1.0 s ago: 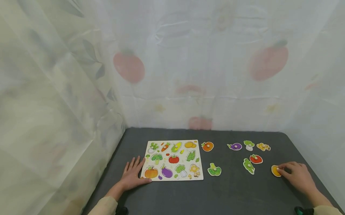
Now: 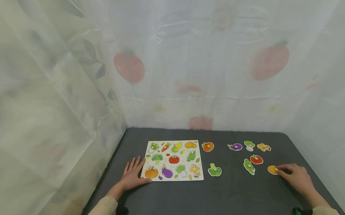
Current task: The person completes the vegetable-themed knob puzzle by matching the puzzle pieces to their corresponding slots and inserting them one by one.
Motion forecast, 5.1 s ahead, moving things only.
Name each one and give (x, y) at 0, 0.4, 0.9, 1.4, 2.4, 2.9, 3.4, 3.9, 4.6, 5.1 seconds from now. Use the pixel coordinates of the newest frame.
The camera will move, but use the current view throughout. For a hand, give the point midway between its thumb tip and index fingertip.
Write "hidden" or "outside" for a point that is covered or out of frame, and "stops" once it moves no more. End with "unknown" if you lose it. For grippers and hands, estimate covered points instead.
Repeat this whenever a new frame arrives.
yellow-orange potato puzzle piece: (274, 170) (274, 170) (269, 163) (239, 150) (201, 145) (193, 145) (190, 145) stops
right hand: (274, 171) (274, 171) (268, 164) (238, 151) (198, 145) (191, 144) (187, 145) stops

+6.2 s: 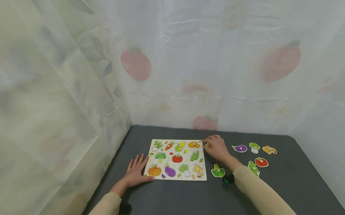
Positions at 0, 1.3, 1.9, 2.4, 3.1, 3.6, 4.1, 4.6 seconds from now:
green broccoli puzzle piece: (218, 171) (218, 172) (219, 170) (220, 170) (219, 171) (219, 171) (215, 164) (190, 155)
right hand: (199, 145) (215, 172) (215, 171) (216, 171) (216, 171) (216, 171) (212, 166) (186, 156)

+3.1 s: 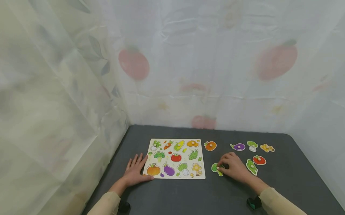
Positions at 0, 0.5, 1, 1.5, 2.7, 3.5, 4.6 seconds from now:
green broccoli puzzle piece: (218, 169) (218, 169) (213, 163) (188, 153) (160, 156) stops
right hand: (214, 170) (214, 170) (210, 164) (185, 155) (158, 156) stops

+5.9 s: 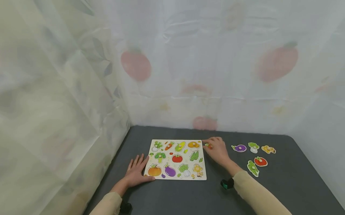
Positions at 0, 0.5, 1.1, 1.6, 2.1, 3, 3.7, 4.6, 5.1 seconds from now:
red tomato puzzle piece: (260, 162) (260, 162) (260, 162) (260, 161) (260, 161) (260, 161) (257, 154) (203, 149) (187, 154)
right hand: (200, 144) (234, 151) (255, 161) (258, 161) (259, 161) (258, 162) (255, 156) (200, 150) (183, 155)

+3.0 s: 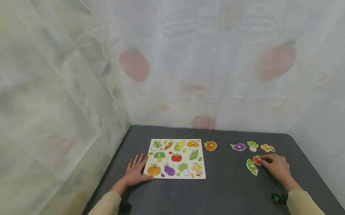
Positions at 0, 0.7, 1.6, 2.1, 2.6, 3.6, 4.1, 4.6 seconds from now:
red tomato puzzle piece: (259, 160) (256, 153) (202, 148) (186, 154) (177, 157) stops
right hand: (257, 160) (254, 155) (200, 149) (182, 154) (175, 157) (173, 158) stops

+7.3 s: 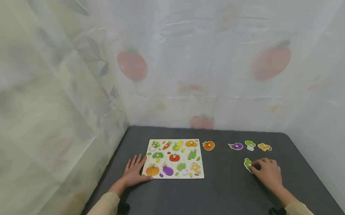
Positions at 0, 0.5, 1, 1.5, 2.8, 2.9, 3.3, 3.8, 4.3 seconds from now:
green pea pods puzzle piece: (250, 166) (249, 166) (248, 164) (247, 164) (220, 154) (217, 153) (207, 154) (197, 155) (192, 155)
right hand: (248, 168) (248, 168) (246, 165) (246, 166) (219, 155) (216, 154) (206, 154) (195, 155) (191, 154)

